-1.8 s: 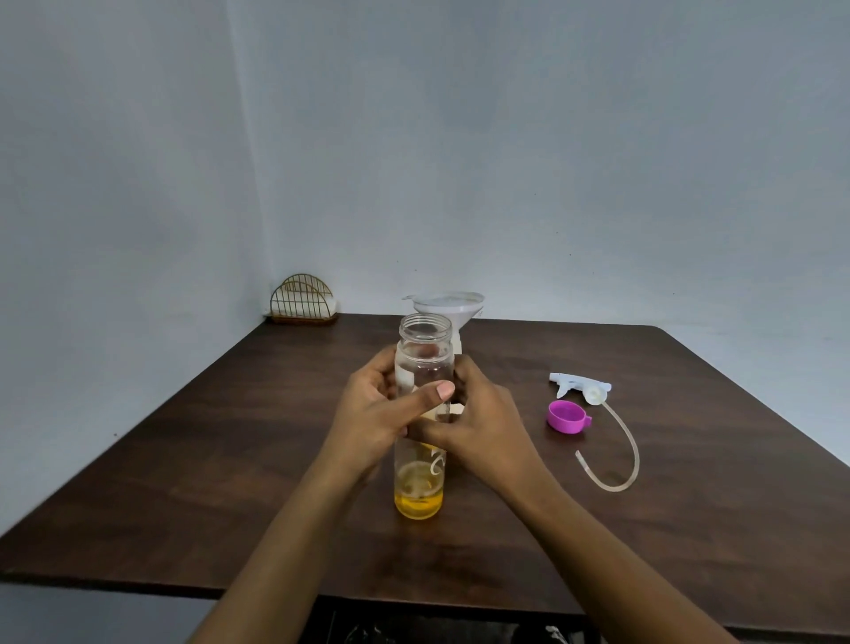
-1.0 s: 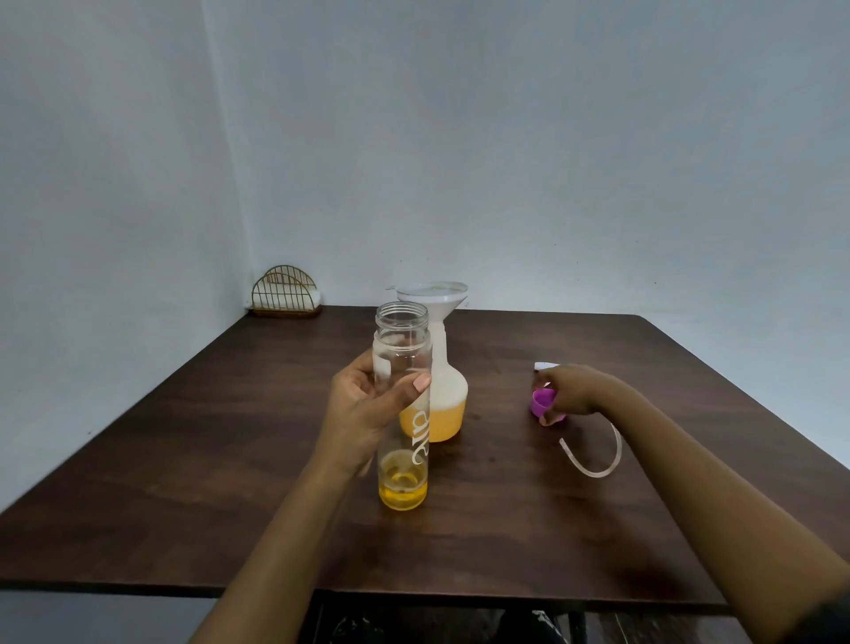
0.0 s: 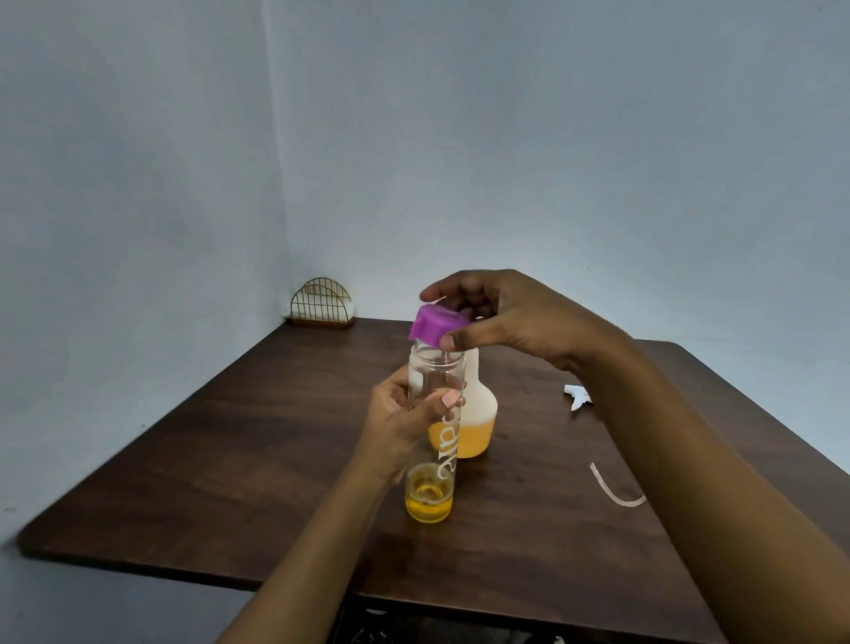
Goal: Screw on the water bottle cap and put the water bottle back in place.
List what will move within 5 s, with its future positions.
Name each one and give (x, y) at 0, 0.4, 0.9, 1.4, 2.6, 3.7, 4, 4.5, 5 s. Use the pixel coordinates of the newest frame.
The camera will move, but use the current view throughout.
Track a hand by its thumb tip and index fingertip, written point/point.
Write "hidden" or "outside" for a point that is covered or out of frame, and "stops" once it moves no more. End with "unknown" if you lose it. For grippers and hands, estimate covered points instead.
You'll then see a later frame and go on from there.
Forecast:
right hand: (440, 343)/(422, 300) (396, 339)/(458, 329) (420, 344)/(421, 319) (465, 349)/(405, 330) (417, 339)/(447, 323) (406, 339)/(437, 325) (448, 353)/(410, 322) (435, 334)/(412, 316) (427, 346)/(418, 313)

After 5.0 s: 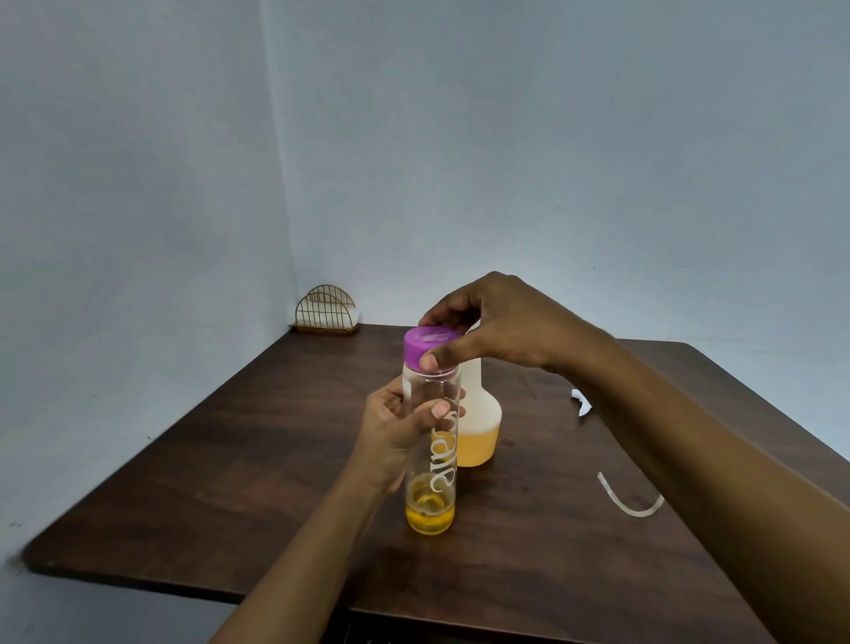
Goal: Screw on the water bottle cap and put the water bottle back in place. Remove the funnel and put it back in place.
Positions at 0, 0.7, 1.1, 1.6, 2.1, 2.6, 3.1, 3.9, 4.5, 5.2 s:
clear water bottle: (430, 442) (375, 401) (372, 321) (377, 292) (376, 288) (365, 290) stops
purple bottle cap: (432, 348) (370, 319) (370, 267) (375, 248) (374, 246) (363, 249) stops
white spray nozzle with tube: (582, 402) (582, 402) (582, 402) (582, 402) (582, 402) (582, 402) (582, 402) (605, 405) (605, 251) (568, 409)
left hand: (459, 414)/(456, 386) (330, 357)/(346, 355) (328, 404)/(311, 383) (328, 400)/(312, 377) (327, 401)/(312, 377) (329, 402)/(311, 382) (327, 425)/(320, 412) (634, 491)/(619, 492) (587, 363)/(603, 377) (530, 468)/(544, 479)
right hand: (424, 356)/(415, 322) (354, 442)/(376, 408) (345, 347)/(370, 332) (353, 313)/(378, 303) (353, 308)/(379, 301) (348, 318)/(370, 304) (390, 352)/(393, 343) (599, 402)/(620, 416) (608, 250)/(609, 264) (559, 403)/(590, 415)

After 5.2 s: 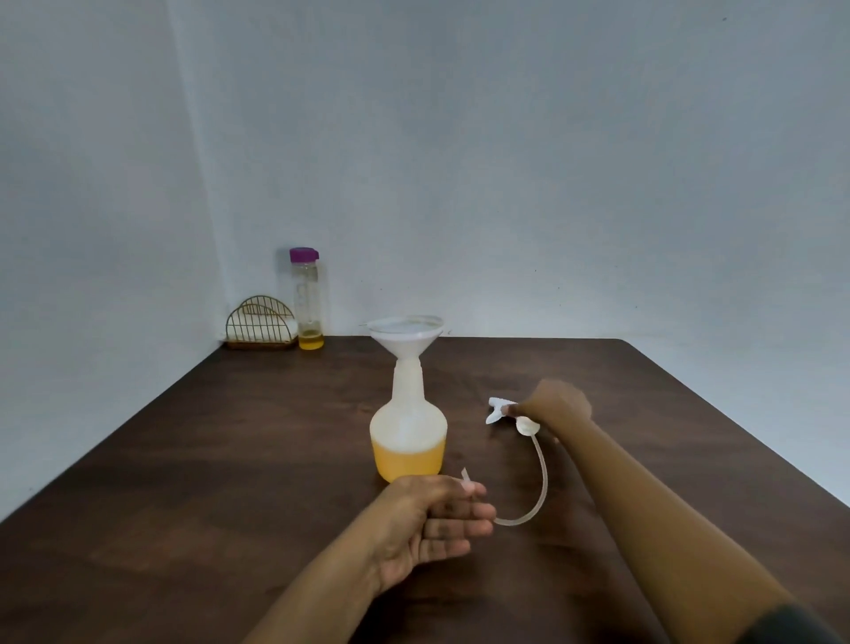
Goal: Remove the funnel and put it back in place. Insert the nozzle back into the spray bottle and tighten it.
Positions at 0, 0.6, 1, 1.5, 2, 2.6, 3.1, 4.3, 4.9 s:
white plastic funnel: (406, 335) (406, 333) (412, 316) (408, 319) (419, 281) (364, 274) (358, 283) (353, 339) (353, 339)
left hand: (475, 487)/(489, 496) (400, 397)/(377, 368) (432, 396)/(407, 374) (430, 396)/(403, 372) (423, 394)/(387, 357) (321, 264)/(322, 266) (324, 306)/(324, 314) (341, 402)/(318, 383) (424, 487)/(438, 519)
right hand: (504, 410)/(535, 420) (398, 346)/(407, 299) (393, 313)/(416, 285) (386, 321)/(409, 288) (415, 263)/(425, 255) (387, 245)/(380, 255) (386, 287)/(383, 286) (369, 303)/(366, 295) (515, 383)/(549, 412)

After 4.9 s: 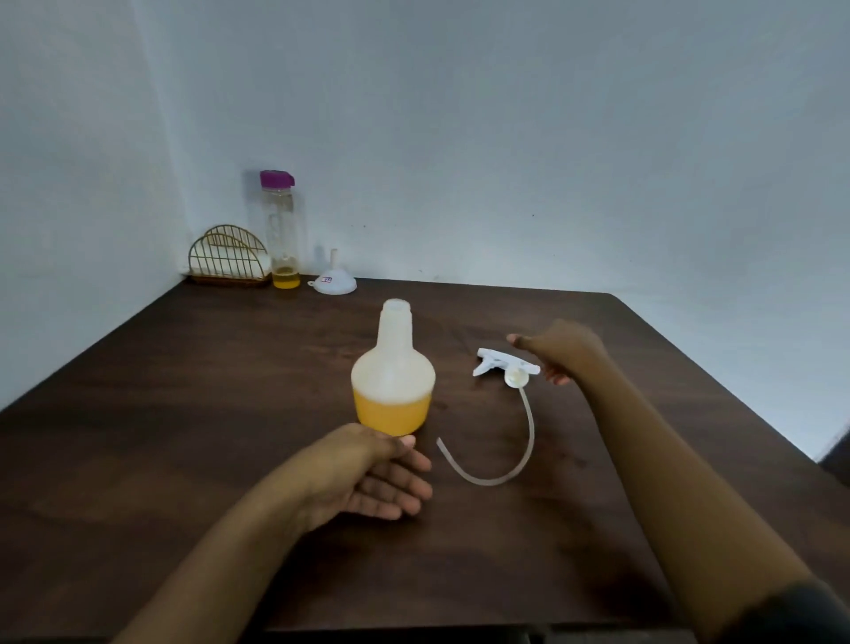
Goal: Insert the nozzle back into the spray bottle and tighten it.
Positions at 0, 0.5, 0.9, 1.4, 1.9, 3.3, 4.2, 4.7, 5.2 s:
white spray nozzle with tube: (509, 365) (504, 357) (516, 291) (537, 308) (497, 211) (568, 175) (487, 163) (407, 257) (399, 280)
left hand: (412, 440)/(426, 473) (499, 461)/(506, 464) (541, 452)/(517, 462) (539, 473)/(525, 463) (524, 358)/(530, 346) (392, 291)/(403, 288) (399, 299)/(409, 285) (420, 336)/(411, 315) (415, 343)/(412, 327)
right hand: (510, 333)/(543, 366) (505, 349)/(523, 360) (519, 279)/(526, 301) (542, 295)/(542, 313) (513, 183)/(513, 199) (546, 152)/(544, 182) (462, 179)/(476, 180) (392, 275)/(396, 269) (393, 308)/(382, 293)

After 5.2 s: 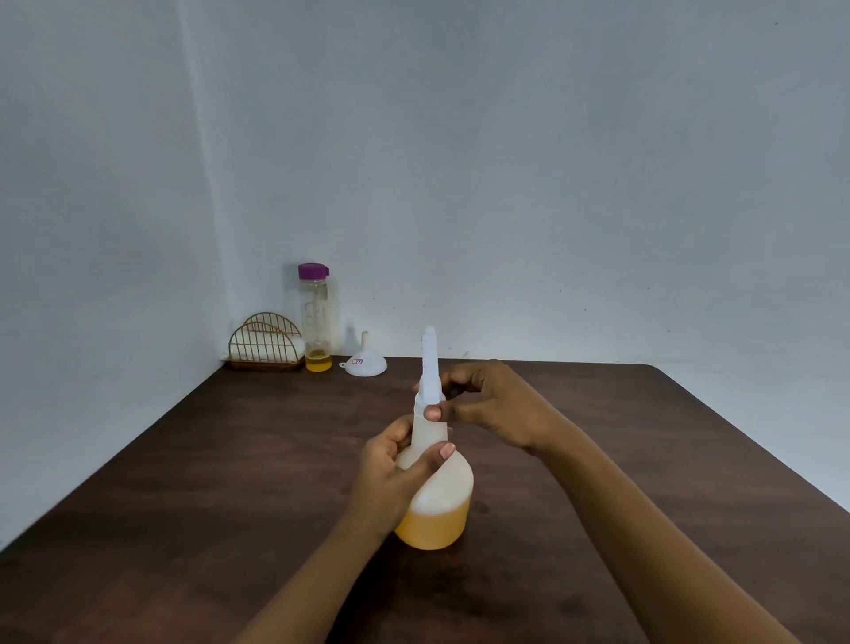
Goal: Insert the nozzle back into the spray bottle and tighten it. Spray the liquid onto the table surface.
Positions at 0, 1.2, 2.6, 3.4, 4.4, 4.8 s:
white spray nozzle with tube: (430, 370) (431, 371) (442, 372) (444, 373) (457, 368) (489, 375)
translucent spray bottle: (433, 491) (428, 493) (428, 495) (424, 494) (441, 488) (480, 504)
left hand: (450, 447)/(446, 426) (450, 442)/(443, 422) (443, 456)/(440, 431) (448, 463)/(437, 429) (467, 511)/(433, 433) (478, 510)/(417, 433)
right hand: (427, 411)/(415, 394) (410, 416)/(430, 403) (414, 412)/(421, 396) (414, 402)/(429, 392) (430, 395)/(439, 410) (460, 402)/(475, 375)

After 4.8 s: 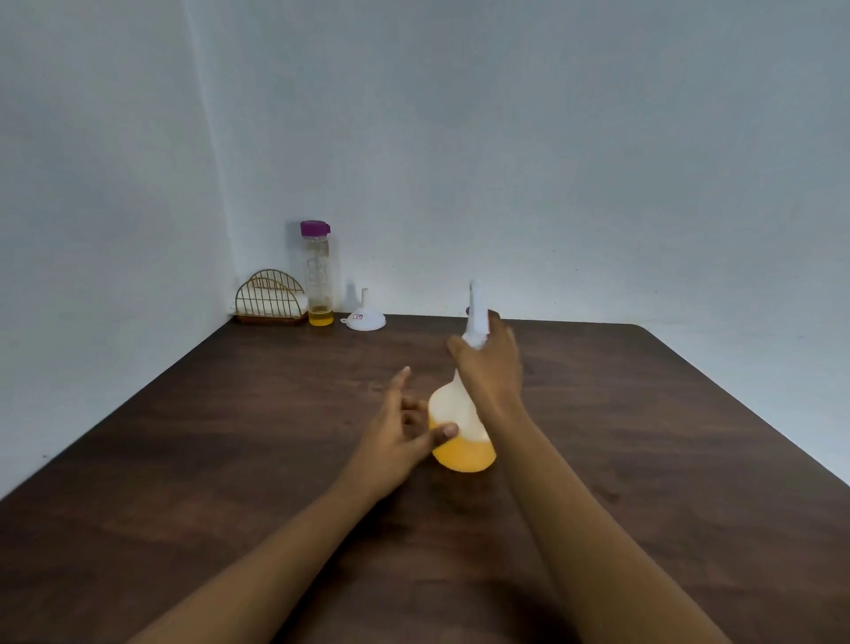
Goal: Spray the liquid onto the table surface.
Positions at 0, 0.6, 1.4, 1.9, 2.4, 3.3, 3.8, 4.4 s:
white spray nozzle with tube: (477, 316) (548, 388) (555, 393) (552, 330) (465, 298) (415, 251) (409, 245) (407, 244)
translucent spray bottle: (464, 418) (660, 507) (672, 509) (572, 452) (468, 410) (418, 316) (413, 303) (410, 301)
left hand: (463, 427)/(412, 369) (356, 424)/(329, 399) (354, 425)/(329, 399) (357, 428)/(333, 402) (488, 445)/(453, 367) (370, 363)/(352, 346) (369, 364)/(352, 345) (335, 329)/(322, 325)
right hand: (450, 339)/(465, 317) (545, 425)/(525, 424) (535, 422)/(522, 413) (523, 354)/(519, 360) (440, 325)/(445, 328) (411, 286)/(423, 279) (406, 279)/(420, 267) (401, 278)/(431, 264)

